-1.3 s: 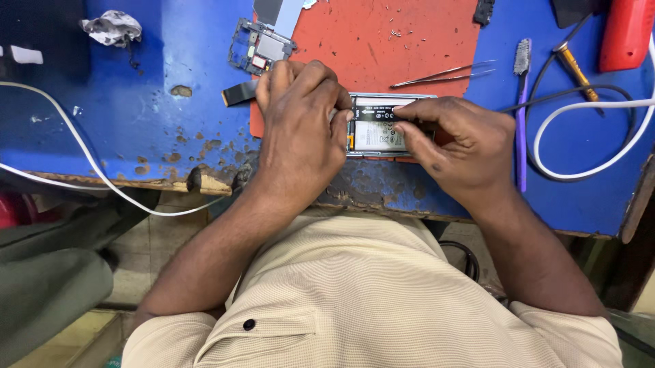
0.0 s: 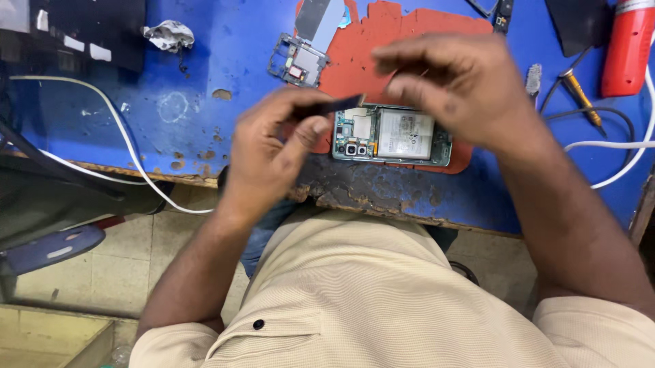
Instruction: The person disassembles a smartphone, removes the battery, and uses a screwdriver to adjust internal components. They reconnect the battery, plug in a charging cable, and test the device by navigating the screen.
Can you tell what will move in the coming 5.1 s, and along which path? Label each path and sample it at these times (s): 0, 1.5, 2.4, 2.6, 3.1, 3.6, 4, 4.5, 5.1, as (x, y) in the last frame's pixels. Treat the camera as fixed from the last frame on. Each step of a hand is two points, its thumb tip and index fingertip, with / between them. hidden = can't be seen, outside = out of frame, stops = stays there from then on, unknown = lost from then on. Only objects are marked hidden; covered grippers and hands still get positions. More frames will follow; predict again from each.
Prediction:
black flex cable with grey end: (330, 105) (467, 83) (426, 104) (413, 120) (394, 112) (394, 109) (391, 106) (389, 103) (400, 102)
left hand: (326, 117)/(328, 102) (448, 90)/(438, 82) (415, 101)/(384, 115) (370, 95)/(356, 102) (365, 156)/(368, 127) (369, 157)/(372, 124) (369, 155)/(369, 117) (372, 148)/(367, 111) (378, 145)/(373, 103)
right hand: (401, 82)/(390, 53) (464, 84)/(474, 72) (439, 107)/(438, 97) (424, 118)/(423, 110) (404, 110)/(403, 104) (410, 106)/(405, 98) (404, 103)/(402, 93) (404, 101)/(401, 89) (411, 103)/(408, 88)

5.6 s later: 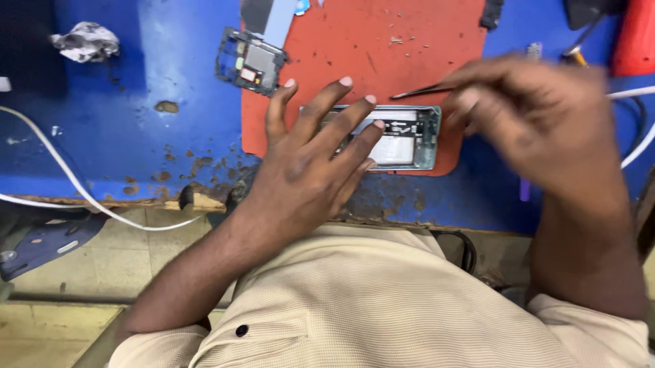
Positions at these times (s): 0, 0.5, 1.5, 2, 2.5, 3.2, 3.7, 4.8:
opened teal smartphone: (384, 138) (415, 139) (398, 158) (394, 187) (408, 186) (403, 211) (409, 227) (404, 250)
black flex cable with grey end: (391, 127) (427, 132) (386, 138) (392, 164) (400, 177) (393, 196) hidden hidden
metal tweezers: (435, 88) (458, 73) (449, 75) stops
small black speaker module: (491, 10) (491, 10) (477, 39) (483, 30) stops
left hand: (363, 165)/(372, 131) (406, 171)/(429, 105) (411, 162)/(404, 101) (395, 172)/(400, 133) (409, 187)/(410, 140) (401, 203)/(401, 165) (400, 215)/(399, 186) (388, 241)/(395, 219)
right hand: (467, 94)/(458, 79) (546, 29)/(553, 20) (513, 58)/(528, 35) (459, 137)/(475, 126) (427, 161)/(430, 123) (425, 192)/(434, 146) (440, 211)/(450, 187) (417, 266)/(445, 251)

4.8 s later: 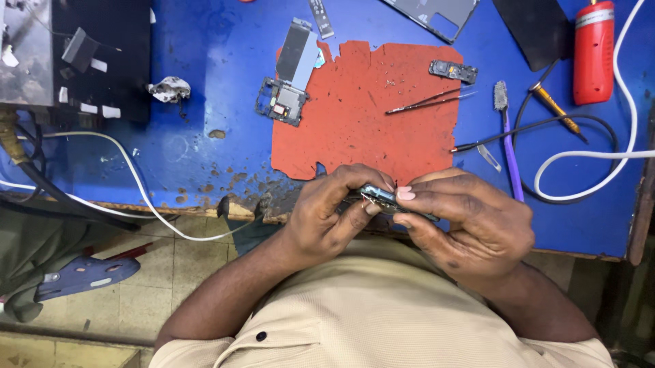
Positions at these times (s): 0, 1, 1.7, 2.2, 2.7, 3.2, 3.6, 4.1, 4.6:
opened teal smartphone: (387, 202) (390, 197) (387, 193) (382, 191) (381, 201) (378, 198) (377, 191) (376, 190) (374, 197)
black flex cable with grey end: hidden hidden hidden hidden (374, 187) (375, 179) stops
left hand: (378, 204)/(382, 186) (374, 195)/(379, 178) (378, 180)/(379, 160) (373, 190)/(378, 173) (381, 193)/(383, 167) (385, 190)/(403, 134) (384, 183)/(400, 129) (380, 189)/(392, 124) (376, 188)/(394, 133)
right hand: (397, 213)/(412, 194) (403, 204)/(413, 181) (411, 177)/(422, 160) (406, 195)/(421, 182) (411, 175)/(422, 162) (425, 162)/(436, 155) (398, 173)/(390, 160) (395, 176)/(385, 156) (395, 176)/(398, 160)

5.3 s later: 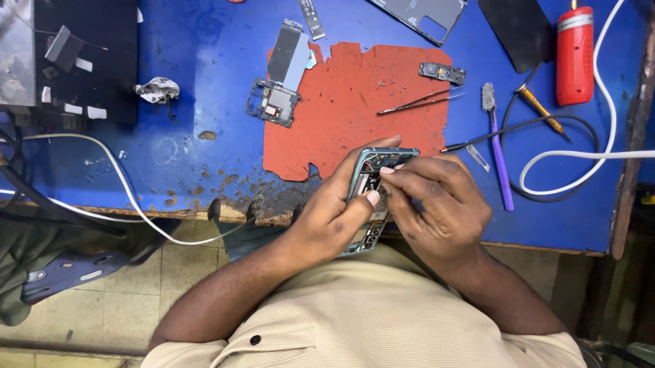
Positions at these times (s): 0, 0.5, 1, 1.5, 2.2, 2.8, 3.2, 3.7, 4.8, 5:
opened teal smartphone: (372, 202) (374, 202) (371, 201) (371, 205) (371, 212) (371, 212) (362, 212) (364, 210) (394, 115) (366, 104)
left hand: (369, 194)/(390, 141) (374, 192)/(394, 145) (373, 191)/(385, 148) (372, 195)/(392, 164) (381, 206)/(393, 178) (381, 208)/(383, 176) (371, 204)/(387, 170) (371, 201)/(378, 174) (270, 257)/(265, 251) (241, 235)/(238, 222)
right hand: (385, 178)/(391, 169) (390, 178)/(390, 168) (389, 182)/(383, 161) (400, 172)/(412, 135) (386, 181)/(384, 154) (381, 178)/(382, 158) (387, 179)/(381, 149) (375, 176)/(377, 153) (371, 159)/(381, 139) (353, 146)/(352, 121)

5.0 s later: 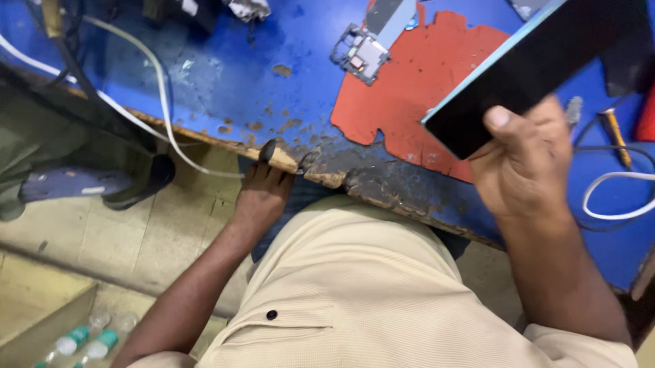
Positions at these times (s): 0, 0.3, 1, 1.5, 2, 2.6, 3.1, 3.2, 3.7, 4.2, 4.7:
opened teal smartphone: (537, 66) (523, 57) (476, 67) (517, 57) (528, 62) outside outside outside outside outside outside
white charging cable: (164, 97) (171, 96) (233, 55) (232, 52) (248, 60) (249, 66) (263, 58) (260, 57) (257, 51) (268, 51) (258, 49)
left hand: (288, 184)/(288, 170) (319, 209)/(326, 206) (434, 123)/(423, 106) (431, 118)/(417, 107) (436, 127)/(428, 118) outside outside outside outside outside outside
right hand: (501, 110)/(502, 83) (514, 88)/(489, 76) (490, 94)/(465, 96) (488, 96)/(487, 70) (491, 102)/(508, 63) (488, 34)/outside (512, 34)/outside (555, 15)/outside (629, 22)/(624, 14) (592, 37)/(594, 29) (535, 62)/(550, 33)

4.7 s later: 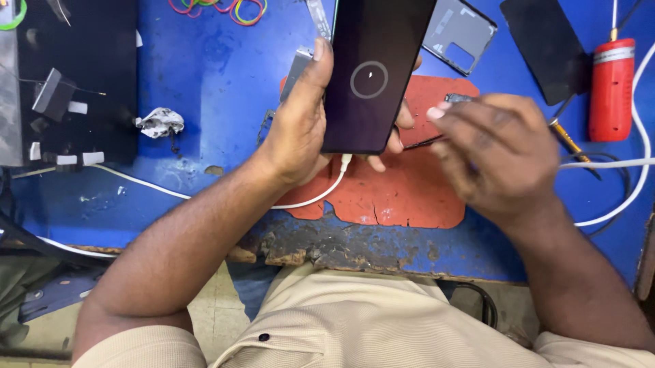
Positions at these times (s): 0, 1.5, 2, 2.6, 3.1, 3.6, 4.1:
opened teal smartphone: (375, 66) (419, 125) (422, 129) (399, 113) (407, 108) (416, 112) (417, 110)
white charging cable: (164, 189) (167, 201) (171, 206) (119, 222) (165, 220) (177, 217) (188, 213)
left hand: (314, 41)/(400, 67) (377, 100)/(420, 148) (376, 105)/(427, 148) (340, 93)/(411, 130) (350, 89)/(425, 117) (364, 89)/(429, 118) (366, 87)/(431, 118)
right hand: (435, 143)/(436, 121) (514, 86)/(514, 83) (510, 102)/(512, 95) (465, 129)/(468, 120) (475, 127)/(477, 118) (482, 129)/(488, 116) (484, 128)/(492, 118)

